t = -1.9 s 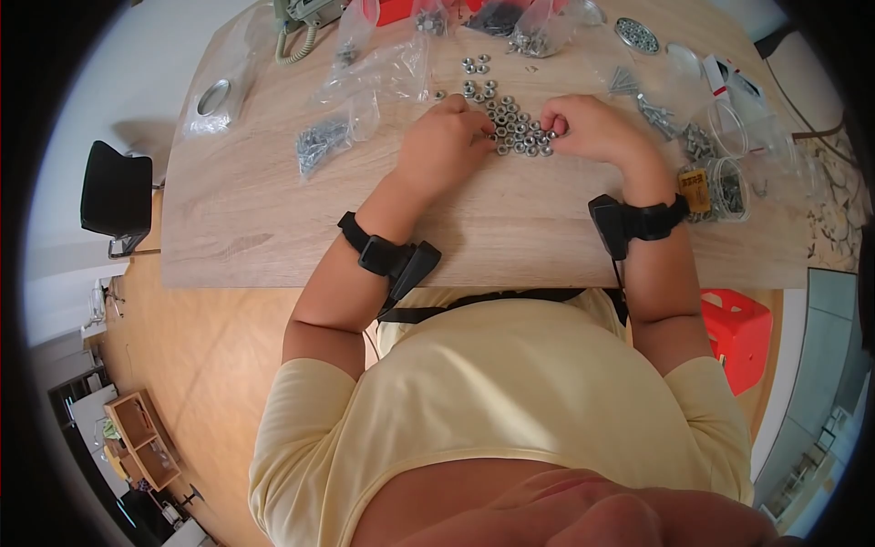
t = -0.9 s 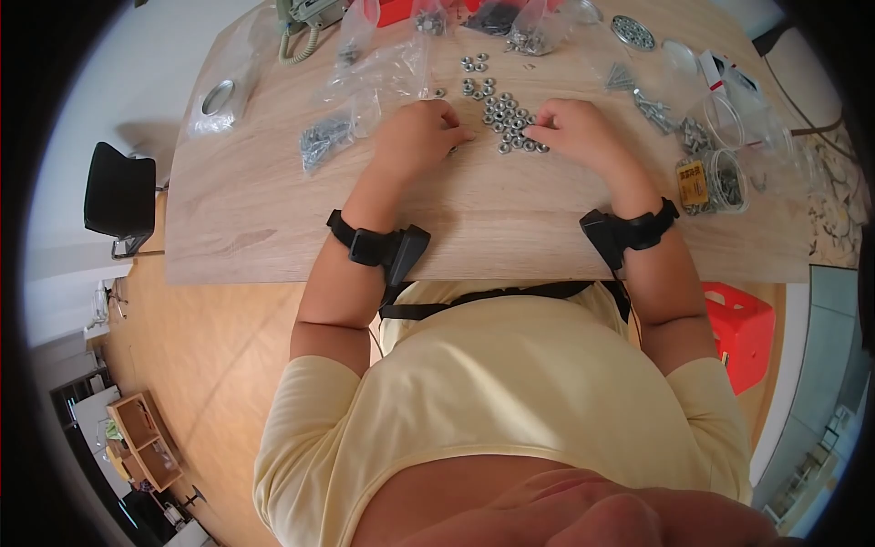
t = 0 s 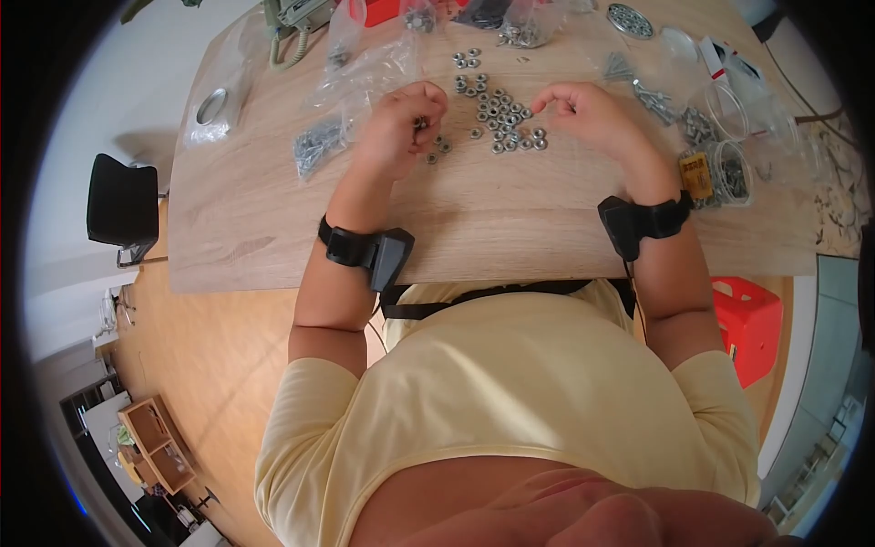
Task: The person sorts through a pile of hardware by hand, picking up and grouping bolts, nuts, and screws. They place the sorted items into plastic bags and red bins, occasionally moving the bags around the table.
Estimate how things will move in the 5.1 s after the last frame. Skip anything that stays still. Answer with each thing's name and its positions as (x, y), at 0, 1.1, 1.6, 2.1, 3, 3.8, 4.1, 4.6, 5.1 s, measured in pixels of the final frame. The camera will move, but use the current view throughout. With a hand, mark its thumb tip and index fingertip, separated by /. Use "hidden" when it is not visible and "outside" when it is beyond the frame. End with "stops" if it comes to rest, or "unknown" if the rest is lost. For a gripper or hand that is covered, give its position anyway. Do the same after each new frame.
handful of steel nuts: hidden hidden hidden hidden hidden hidden (521, 139) (590, 99) (529, 109)
handful of steel nuts: (420, 124) hidden hidden hidden hidden hidden hidden (398, 115) (428, 96)
left hand: (435, 102)/(439, 107) (442, 155)/(440, 138) (444, 127)/(445, 126) (438, 139)/(428, 131) (418, 146)/(413, 134) (430, 120)/(408, 141) (437, 171)/(416, 154) (390, 77)/(404, 94) (436, 101)/(430, 86)
right hand: (554, 118)/(539, 111) (540, 155)/(543, 137) (535, 146)/(541, 135) (520, 127)/(529, 123) (524, 140)/(529, 129) (525, 126)/(523, 116) (524, 149)/(519, 134) (565, 83)/(557, 83) (529, 117)/(528, 106)

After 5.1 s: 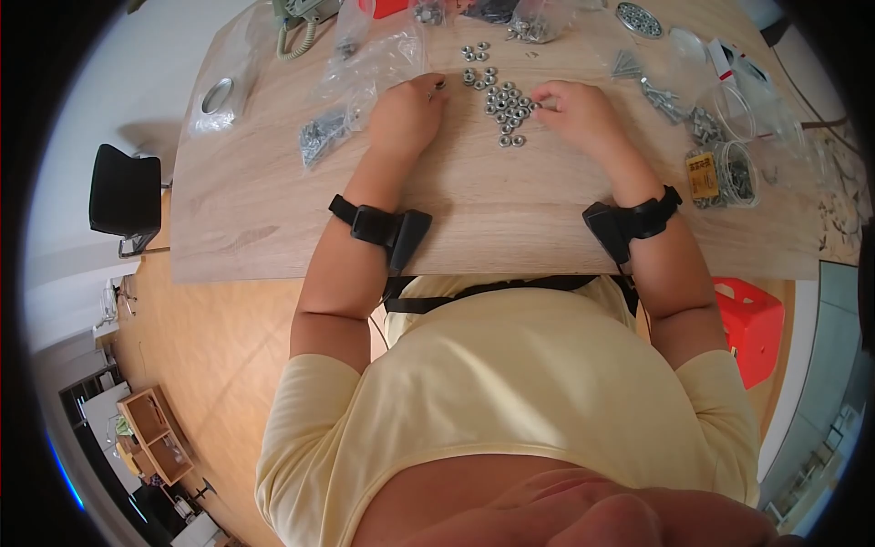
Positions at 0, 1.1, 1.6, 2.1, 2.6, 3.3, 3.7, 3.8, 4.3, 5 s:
clear zip plastic bag: (377, 64) (377, 64) (349, 70) (360, 76) (359, 84) (340, 98) (365, 83) stops
handful of steel nuts: (539, 104) (536, 76) (514, 80) (469, 41) (441, 58) hidden hidden hidden hidden hidden
left hand: (445, 93)/(440, 78) (524, 30)/(532, 31) (415, 56)/(407, 37) (410, 38)/(406, 40) (408, 38)/(408, 40) (400, 37)/(388, 29) (471, 89)/(475, 75) (474, 90)/(475, 79) (457, 85)/(460, 79) (452, 73)/(454, 76)
right hand: (538, 112)/(537, 100) (538, 48)/(520, 38) (522, 57)/(508, 50) (487, 14)/(463, 14) (466, 6)/(446, 15) (519, 54)/(506, 46) (534, 107)/(521, 93) (529, 110)/(523, 94) (534, 83)/(534, 82) (495, 111)/(512, 103)

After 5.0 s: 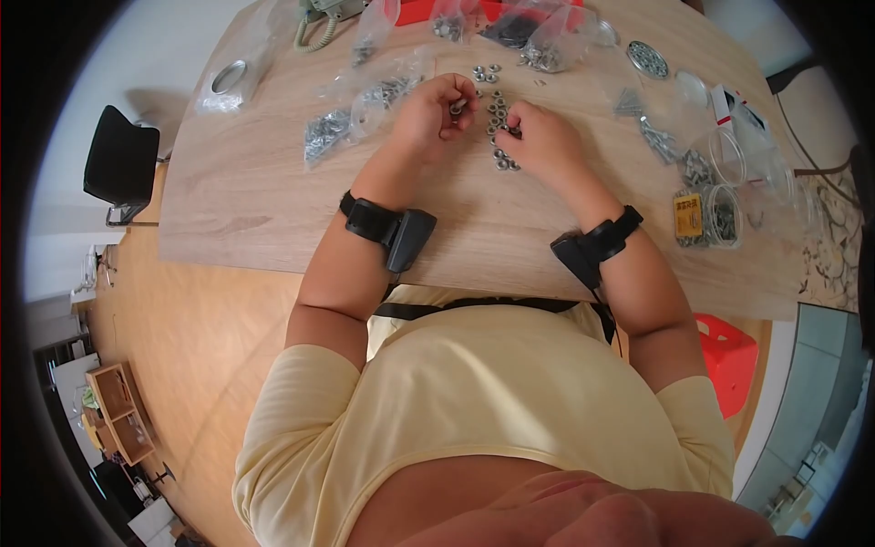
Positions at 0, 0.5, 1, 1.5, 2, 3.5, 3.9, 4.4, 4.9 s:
handful of steel nuts: (514, 131) (536, 125) (562, 118) (524, 145) (547, 130) hidden hidden hidden (574, 129)
handful of steel nuts: (457, 107) (480, 131) (443, 112) hidden hidden (461, 123) hidden hidden hidden
left hand: (467, 92)/(469, 96) (487, 144)/(493, 133) (456, 89)/(465, 90) (489, 134)/(478, 124) (480, 127)/(490, 121) (483, 104)/(485, 110) (476, 104)/(469, 105) (402, 149)/(385, 142) (388, 163)/(373, 149)
right hand: (501, 134)/(518, 128) (524, 145)/(520, 131) (554, 102)/(549, 105) (525, 153)/(528, 140) (530, 141)/(519, 137) (535, 114)/(530, 110) (537, 119)/(527, 109) (526, 161)/(512, 144) (561, 111)/(549, 104)

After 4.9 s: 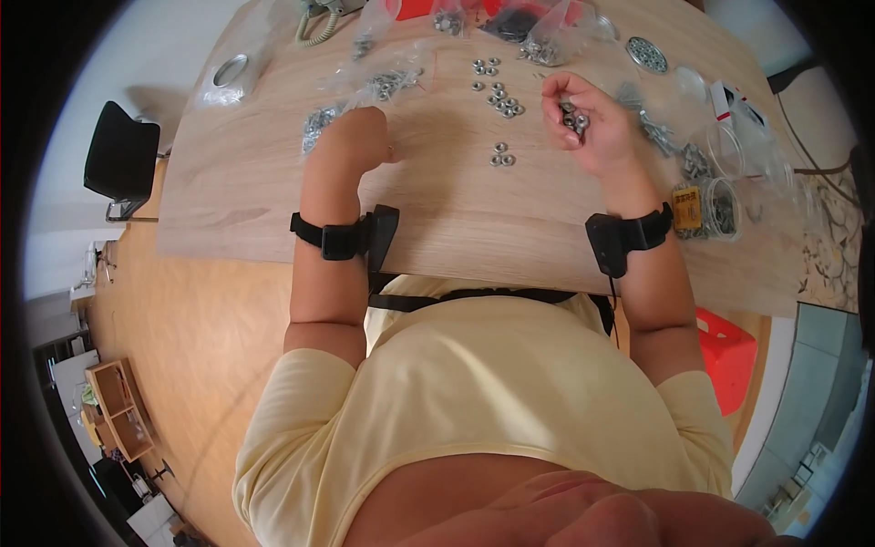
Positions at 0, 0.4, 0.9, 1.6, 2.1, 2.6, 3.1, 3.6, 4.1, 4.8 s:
handful of steel nuts: (574, 119) (579, 116) (584, 113) (511, 140) (525, 139) (541, 138) (560, 137) hidden hidden (511, 98)
handful of steel nuts: hidden (430, 134) hidden hidden (446, 98) (463, 99) (479, 101) (476, 99) (473, 96) (454, 101)
left hand: (389, 154)/(374, 140) (440, 118)/(443, 135) (510, 166)/(484, 153) (476, 96)/(473, 85) (455, 76)/(461, 76) (497, 110)/(487, 99) (498, 106)/(500, 104) (513, 133)/(503, 118) (496, 96)/(491, 99) (454, 74)/(466, 84)
right hand: (561, 102)/(550, 95) (510, 165)/(518, 148) (574, 88)/(568, 97) (502, 147)/(511, 137) (510, 170)/(516, 147) (492, 179)/(484, 159) (538, 122)/(534, 122) (518, 118)/(519, 103) (539, 95)/(531, 90) (513, 107)/(518, 98)

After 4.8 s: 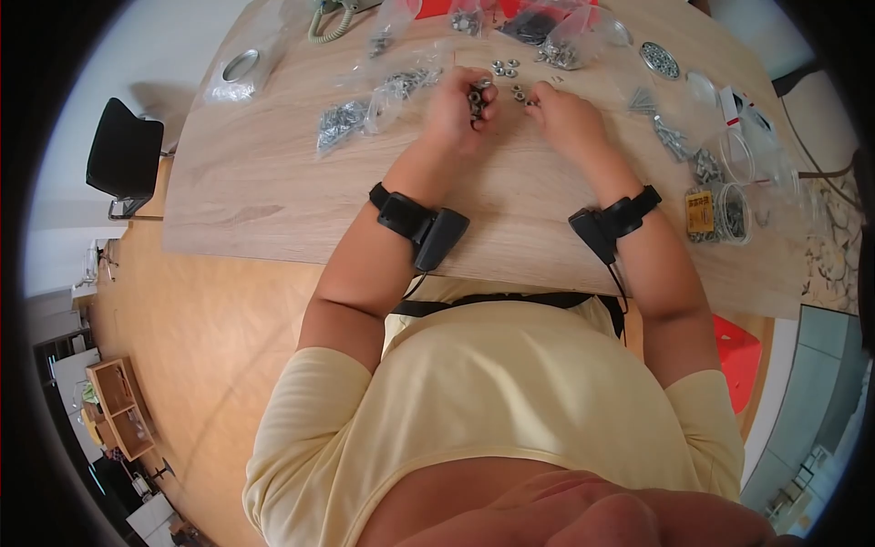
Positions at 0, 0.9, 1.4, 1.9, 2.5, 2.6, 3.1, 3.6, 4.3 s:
clear zip plastic bag: (403, 82) (403, 82) (377, 77) (369, 76) (354, 85) (358, 85) (404, 78) stops
handful of steel nuts: (530, 101) (504, 78) (489, 66) (442, 52) hidden hidden hidden hidden hidden
handful of steel nuts: (506, 68) (506, 68) (506, 68) (506, 68) (506, 68) (506, 68) (515, 93) (516, 98) (519, 103)
left hand: (477, 75)/(488, 85) (602, 82)/(598, 72) (436, 75)/(440, 53) (427, 67)/(415, 31) (397, 52)/(373, 22) (410, 53)/(394, 21) (496, 86)/(510, 70) (499, 98)/(500, 89) (507, 113)/(511, 103)
right hand: (532, 110)/(537, 101) (577, 68)/(552, 48) (506, 43)/(489, 45) (460, 18)/(436, 27) outside (479, 7)/(468, 10) (533, 96)/(528, 77) (534, 106)/(542, 101) (536, 116)/(535, 103)

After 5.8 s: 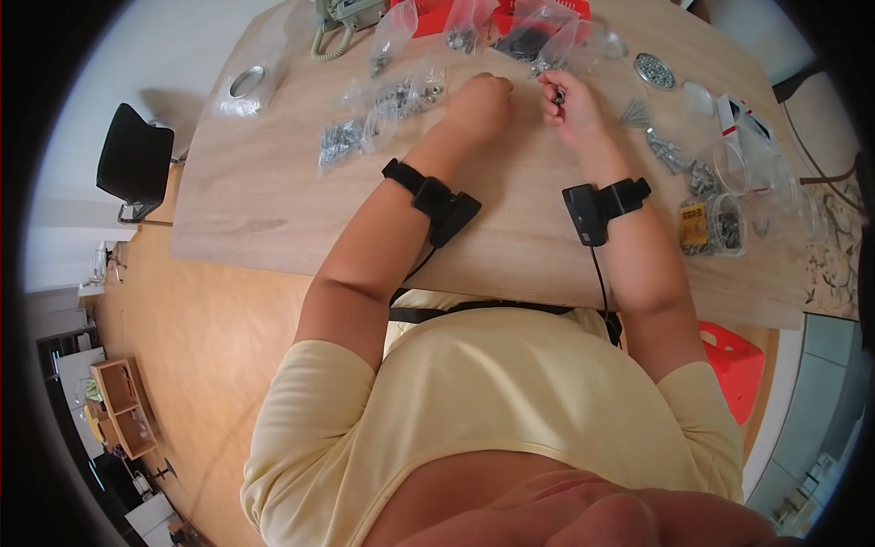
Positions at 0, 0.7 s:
clear zip plastic bag: (403, 94) (374, 92)
handful of steel nuts: (558, 96) (528, 108)
left hand: (508, 105)/(508, 93) (444, 76)/(443, 61)
right hand: (549, 76)/(543, 82) (527, 76)/(516, 90)

